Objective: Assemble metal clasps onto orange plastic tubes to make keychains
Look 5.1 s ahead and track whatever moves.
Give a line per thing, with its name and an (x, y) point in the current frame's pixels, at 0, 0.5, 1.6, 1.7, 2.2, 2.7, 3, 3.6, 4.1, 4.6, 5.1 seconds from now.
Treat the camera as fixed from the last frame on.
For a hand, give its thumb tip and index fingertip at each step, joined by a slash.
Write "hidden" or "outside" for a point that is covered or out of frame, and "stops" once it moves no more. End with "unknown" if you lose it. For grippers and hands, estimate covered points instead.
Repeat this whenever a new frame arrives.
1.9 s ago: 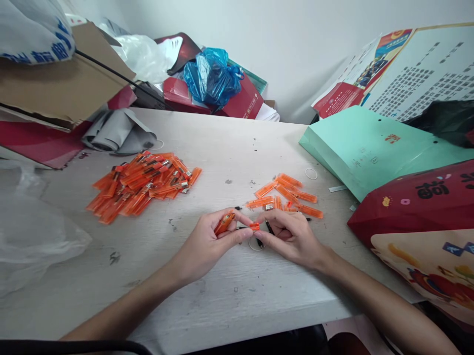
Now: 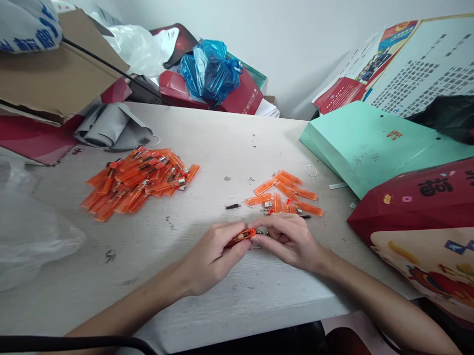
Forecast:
orange translucent lighter body: (238, 238) (238, 239) (238, 238) (238, 238) (235, 231) (234, 228) (234, 229) (217, 218) (211, 225) (209, 227) hidden
small orange button cap: (252, 232) (252, 232) (252, 232) (252, 230) (255, 222) (255, 223) (254, 222) (225, 201) (217, 216) (215, 224) hidden
small silver metal clasp: hidden hidden hidden hidden hidden hidden hidden (270, 236) (268, 237) (266, 226) (261, 239)
left hand: (252, 240)/(244, 255) (253, 241)/(246, 255) (253, 240)/(245, 244) (252, 236)/(245, 236) (251, 231)/(246, 229) (250, 229)/(252, 227) (250, 228)/(250, 228) (223, 195)/(229, 214) (224, 211)/(214, 232) (216, 218)/(209, 236) (248, 230)/(238, 256)
right hand: (255, 242)/(249, 231) (255, 242)/(249, 231) (254, 242)/(250, 232) (254, 239)/(250, 230) (258, 230)/(253, 224) (258, 232)/(252, 224) (258, 233)/(249, 223) (279, 197)/(274, 198) (270, 244)/(266, 237) (264, 237)/(266, 231) (259, 247)/(261, 240)

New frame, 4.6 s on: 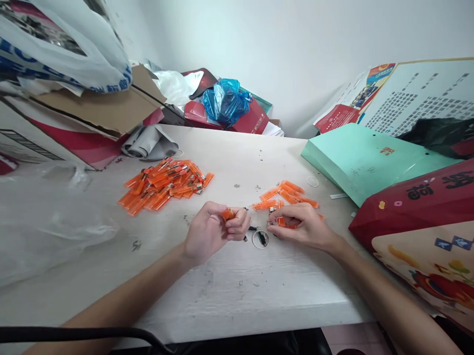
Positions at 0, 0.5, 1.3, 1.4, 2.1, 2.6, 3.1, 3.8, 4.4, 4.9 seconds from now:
orange translucent lighter body: (225, 215) hidden hidden hidden (246, 239) (247, 231) (241, 228) (239, 226) (239, 226) (243, 229)
small orange button cap: (230, 213) hidden hidden hidden hidden (249, 228) (244, 222) (241, 218) (241, 219) (244, 224)
small silver metal clasp: (271, 222) (267, 227) (267, 233) stops
left hand: (231, 207)/(224, 224) (256, 223)/(247, 247) (265, 239)/(259, 257) (265, 237)/(255, 256) (257, 219)/(253, 247) (263, 228)/(250, 246) (265, 226)/(263, 240) (264, 225)/(263, 233) (264, 225)/(260, 238) (267, 229)/(266, 242)
right hand: (270, 231)/(272, 229) (265, 234)/(267, 230) (257, 247)/(256, 234) (257, 246)/(255, 233) (263, 237)/(261, 229) (265, 236)/(262, 233) (263, 231)/(257, 225) (264, 235)/(261, 232) (265, 235)/(261, 235) (266, 237)/(262, 238)

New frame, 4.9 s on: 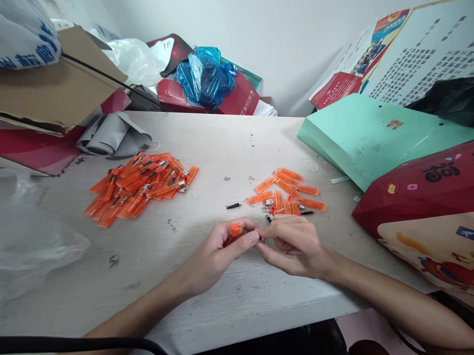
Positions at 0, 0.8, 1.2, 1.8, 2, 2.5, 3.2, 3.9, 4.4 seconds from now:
orange translucent lighter body: (233, 237) (233, 238) (232, 235) (238, 237) (243, 239) (247, 244) (245, 242) (242, 241) (241, 239)
small orange button cap: (235, 230) (234, 233) (233, 229) (240, 232) (244, 235) (249, 240) (255, 238) (255, 236) (253, 234)
small silver metal clasp: (262, 239) (262, 239) (259, 238) (261, 230) (263, 229) (258, 239) (262, 233) stops
left hand: (261, 234)/(262, 248) (258, 234)/(255, 250) (252, 231)/(250, 243) (248, 235)/(245, 242) (249, 238)/(248, 244) (254, 243)/(260, 250) (254, 244)/(254, 246) (254, 243)/(253, 245) (253, 240)/(251, 244)
right hand: (261, 244)/(257, 247) (261, 243)/(265, 251) (258, 246)/(257, 242) (260, 241)/(257, 229) (261, 239)/(257, 225) (257, 249)/(250, 235) (260, 245)/(255, 233) (260, 244)/(255, 229) (260, 240)/(254, 229)

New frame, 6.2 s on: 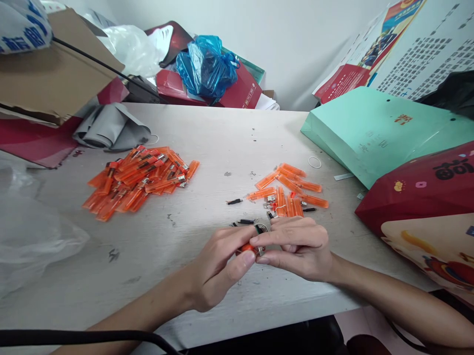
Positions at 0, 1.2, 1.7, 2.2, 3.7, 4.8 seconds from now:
right hand: (259, 262)/(250, 243) (258, 256)/(247, 241) (259, 256)/(248, 246) (256, 258)/(246, 246) (256, 259)/(251, 251) (259, 248)/(259, 252)

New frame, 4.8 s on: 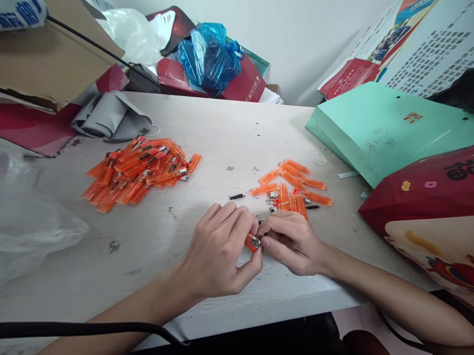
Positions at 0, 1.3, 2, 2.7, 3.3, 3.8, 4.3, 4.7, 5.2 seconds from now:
orange translucent lighter body: (248, 242) (247, 235) (232, 241) (229, 246) (230, 251) (234, 248) (227, 214) (222, 209) (224, 210)
small orange button cap: (250, 246) (253, 238) (229, 243) (223, 254) (224, 269) (230, 260) (224, 196) (216, 193) (219, 191)
small silver metal clasp: (256, 243) (260, 236) (236, 242) (228, 256) (229, 267) (236, 258) (230, 196) (221, 191) (225, 191)
left hand: (255, 243)/(253, 243) (261, 242)/(252, 238) (237, 242)/(237, 250) (230, 262)/(234, 256) (228, 263)/(236, 261) (232, 257)/(240, 260) (227, 189)/(239, 213) (219, 186)/(229, 204) (224, 190)/(231, 207)
right hand: (262, 243)/(261, 248) (265, 236)/(269, 250) (265, 242)/(274, 251) (263, 243)/(271, 250) (261, 245)/(267, 249) (260, 244)/(265, 249) stops

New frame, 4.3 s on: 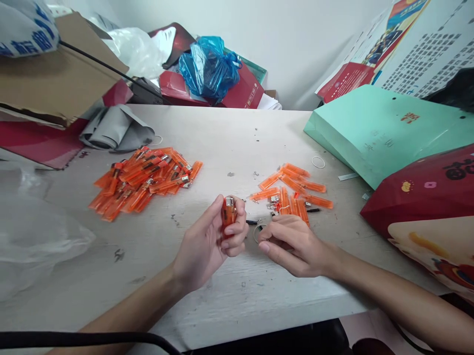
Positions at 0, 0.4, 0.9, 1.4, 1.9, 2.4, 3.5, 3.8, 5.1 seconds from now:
orange translucent lighter body: (228, 220) (223, 215) (225, 216) (246, 245) (250, 249) (252, 243) (219, 217) (209, 210) (216, 212)
small orange button cap: (224, 202) (217, 199) (220, 197) (259, 226) (261, 231) hidden hidden hidden hidden
small silver metal clasp: (230, 202) (222, 197) (226, 197) (266, 227) (267, 232) hidden hidden (220, 194) (229, 199)
left hand: (227, 195)/(239, 219) (220, 193)/(230, 210) (225, 196)/(232, 213) (256, 221)/(256, 248) (261, 225)/(257, 254) (261, 224)/(253, 250) (213, 178)/(215, 189) (215, 190)/(223, 202) (228, 195)/(231, 215)
right hand: (261, 251)/(266, 253) (260, 250)/(264, 253) (259, 249)/(265, 252) (260, 238)/(256, 227) (265, 237)/(261, 233) (263, 234)/(260, 228) (238, 175)/(231, 174) (229, 198)/(219, 182) (235, 203)/(229, 197)

